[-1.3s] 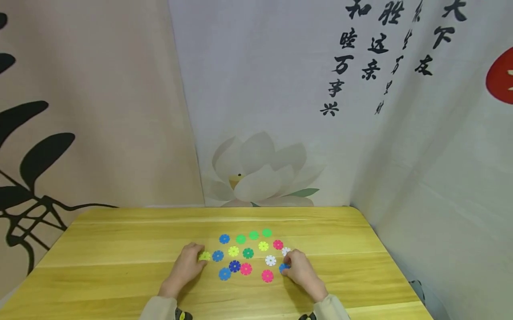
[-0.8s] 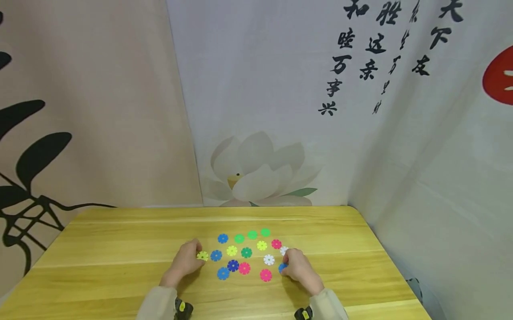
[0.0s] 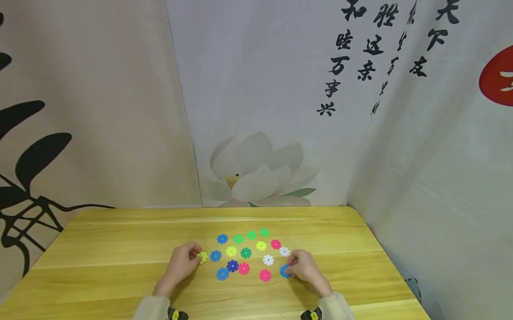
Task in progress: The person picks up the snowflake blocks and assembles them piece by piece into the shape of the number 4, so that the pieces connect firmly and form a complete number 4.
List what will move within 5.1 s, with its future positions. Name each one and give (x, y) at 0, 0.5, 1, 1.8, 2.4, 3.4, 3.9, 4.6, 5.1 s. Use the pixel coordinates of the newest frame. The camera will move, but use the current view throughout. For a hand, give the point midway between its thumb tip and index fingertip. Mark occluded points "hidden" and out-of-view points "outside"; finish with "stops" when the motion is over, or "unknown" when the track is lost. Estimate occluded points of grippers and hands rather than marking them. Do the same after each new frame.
yellow snowflake block: (203, 257) (213, 254) (223, 252) (236, 253) (237, 250) (237, 247) (230, 245) stops
blue snowflake block: (285, 271) (281, 270) (267, 266) (247, 258) (247, 255) (246, 251) (239, 248) stops
left hand: (197, 256) (207, 254) (219, 254) (231, 254) (232, 251) (231, 250) (225, 248) stops
right hand: (282, 269) (276, 266) (262, 261) (244, 253) (242, 249) (242, 244) (264, 241) (278, 249) (279, 250)

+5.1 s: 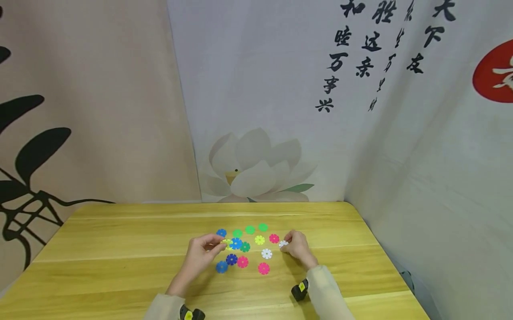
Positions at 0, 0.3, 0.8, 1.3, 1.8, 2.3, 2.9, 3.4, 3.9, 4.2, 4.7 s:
yellow snowflake block: (228, 242) (228, 241) (228, 242) (229, 242) (230, 241) (231, 240) (228, 236) (224, 233) (219, 233) (213, 234) (211, 231)
blue snowflake block: (236, 244) (237, 243) (237, 244) (238, 244) (239, 243) (239, 243) (237, 238) (234, 235) (230, 235) (223, 235) (222, 233)
white snowflake block: (283, 244) (282, 246) (268, 243) (254, 242) (251, 242) (249, 241) (246, 236) (243, 233) (239, 235) (234, 235) (231, 233)
left hand: (222, 244) (222, 244) (224, 245) (224, 245) (225, 244) (225, 243) (222, 238) (227, 240) (233, 238) (226, 239) (225, 237)
right hand: (278, 245) (278, 244) (266, 242) (254, 242) (250, 241) (247, 242) (245, 236) (242, 233) (239, 233) (247, 233) (266, 235)

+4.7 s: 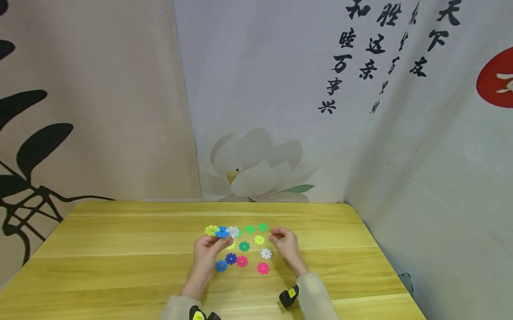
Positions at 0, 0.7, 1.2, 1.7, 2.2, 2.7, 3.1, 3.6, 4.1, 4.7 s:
pink snowflake block: hidden (274, 238) (269, 240) (257, 236) (246, 233) (243, 233) (243, 235) (239, 235) (235, 230) (234, 229)
right hand: (266, 235) (269, 238) (267, 236) (255, 234) (244, 231) (241, 231) (240, 234) (237, 232) (248, 229) (259, 244)

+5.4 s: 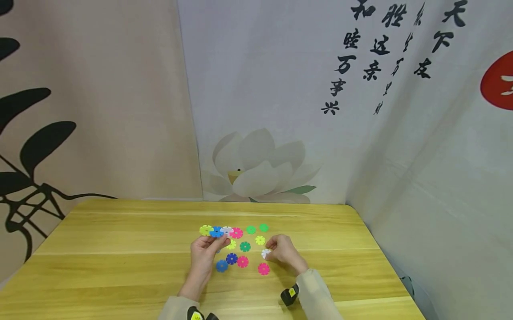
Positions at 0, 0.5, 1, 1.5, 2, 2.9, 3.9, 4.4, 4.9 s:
white snowflake block: (266, 253) (267, 252) (262, 248) (254, 237) (250, 233) (247, 232) (247, 229) stops
right hand: (261, 253) (263, 252) (259, 244) (254, 236) (249, 234) (246, 233) (246, 229) stops

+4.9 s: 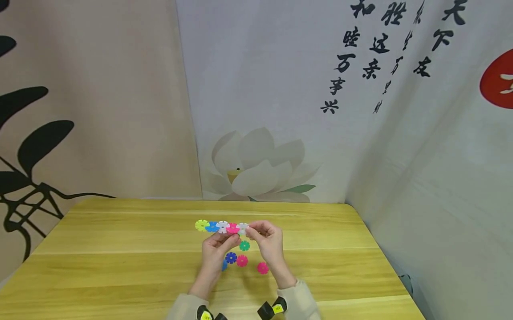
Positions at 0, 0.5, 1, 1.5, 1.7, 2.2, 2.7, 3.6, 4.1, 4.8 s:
yellow snowflake block: (201, 226) (195, 228) (189, 228) (189, 229) (189, 229) (189, 229) (190, 229) (189, 229) (190, 230) (190, 235)
blue snowflake block: (212, 228) (206, 230) (199, 229) (198, 230) (199, 230) (199, 230) (200, 230) (200, 230) (201, 232) (201, 235)
white snowflake block: (223, 227) (215, 229) (209, 229) (209, 229) (209, 229) (209, 230) (210, 229) (210, 229) (211, 231) (212, 233)
pink snowflake block: (233, 228) (227, 231) (220, 230) (219, 230) (219, 230) (220, 230) (220, 230) (221, 230) (222, 232) (222, 234)
white snowflake block: (243, 228) (237, 231) (230, 229) (230, 230) stops
pink snowflake block: (263, 268) (263, 268) (263, 268) (262, 268) (262, 267) (261, 265) (261, 265) (257, 259) (249, 241) (242, 237)
right hand: (242, 227) (238, 229) (251, 250) (256, 266) (257, 268) (259, 268) (259, 267) (254, 257) (246, 242) (241, 238)

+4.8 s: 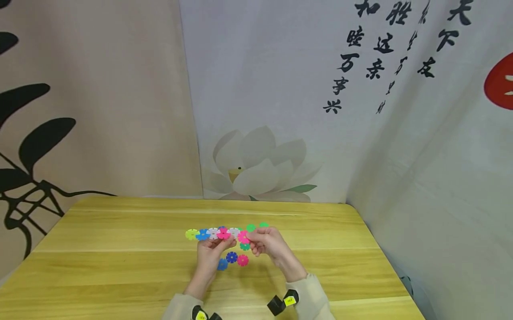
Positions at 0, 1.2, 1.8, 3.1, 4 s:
yellow snowflake block: (192, 235) (189, 230) (182, 226) stops
blue snowflake block: (203, 235) (199, 233) (192, 227) (195, 229) (194, 225)
white snowflake block: (213, 233) (210, 234) (203, 227) stops
pink snowflake block: (224, 234) (220, 236) (213, 229) stops
white snowflake block: (234, 232) (230, 237) (223, 229) stops
pink snowflake block: (244, 237) (238, 242) (233, 231) stops
pink snowflake block: (243, 260) (243, 260) (243, 260) (245, 262) (246, 230)
left hand: (229, 236) (225, 241) (219, 232) stops
right hand: (243, 238) (236, 240) (233, 238) (242, 259) (246, 231)

